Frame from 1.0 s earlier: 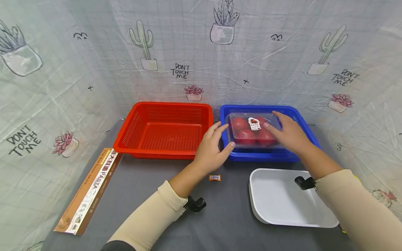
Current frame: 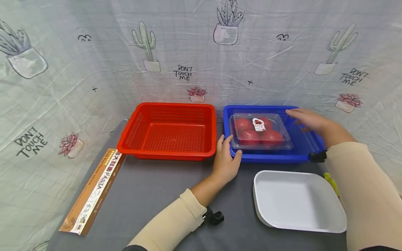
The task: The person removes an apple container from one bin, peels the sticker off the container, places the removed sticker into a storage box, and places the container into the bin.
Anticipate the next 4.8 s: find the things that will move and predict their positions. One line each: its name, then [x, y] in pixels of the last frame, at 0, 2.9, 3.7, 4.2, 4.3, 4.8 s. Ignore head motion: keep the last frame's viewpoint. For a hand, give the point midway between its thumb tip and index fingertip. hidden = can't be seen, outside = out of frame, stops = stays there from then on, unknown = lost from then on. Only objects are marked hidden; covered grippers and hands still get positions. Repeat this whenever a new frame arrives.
clear plastic container of red apples: [260, 132] [273, 117] [229, 140] [193, 157] [186, 163] [158, 186]
white sticker with red fruit picture: [259, 125] [271, 106] [228, 128] [191, 145] [184, 151] [157, 174]
left hand: [235, 143] [231, 126] [191, 129] [150, 148] [142, 154] [113, 180]
right hand: [288, 110] [295, 106] [259, 124] [229, 134] [222, 139] [194, 161]

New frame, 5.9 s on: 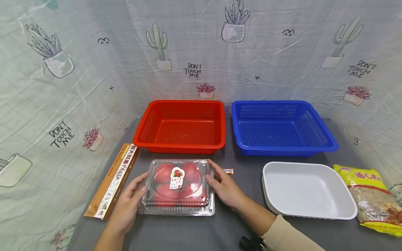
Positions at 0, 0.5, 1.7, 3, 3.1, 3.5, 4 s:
white sticker with red fruit picture: [177, 178] [176, 177] [177, 179] [176, 180] [176, 177] [235, 180] [305, 196]
left hand: [145, 179] [150, 175] [162, 180] stops
right hand: [205, 168] [203, 163] [174, 175] [175, 170] [178, 168] [235, 167] [300, 184]

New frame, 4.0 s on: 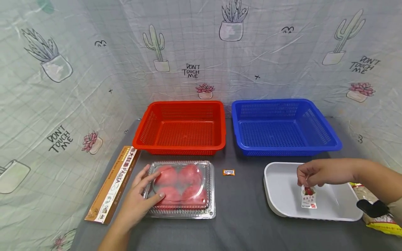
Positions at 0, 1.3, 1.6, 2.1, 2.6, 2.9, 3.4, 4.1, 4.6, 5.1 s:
clear plastic container of red apples: [180, 189] [180, 189] [180, 189] [180, 189] [180, 189] [180, 189] [178, 189] [183, 188] [190, 175] [194, 148]
white sticker with red fruit picture: [308, 197] [290, 196] [290, 196] [290, 196] [290, 196] [290, 196] [290, 196] [290, 196] [290, 196] hidden
right hand: [302, 185] [290, 181] [271, 170] [242, 166] [215, 164] [207, 169] [201, 172] [209, 170] [222, 156] [228, 131]

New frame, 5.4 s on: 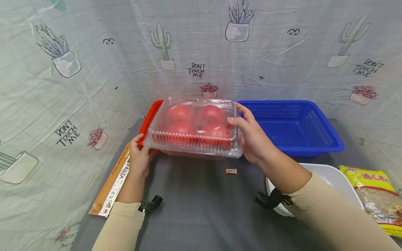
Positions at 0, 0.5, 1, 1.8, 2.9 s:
clear plastic container of red apples: [195, 127] [182, 111] [175, 106] [175, 110] hidden
right hand: [230, 111] [211, 96] [199, 92] [195, 95] unknown

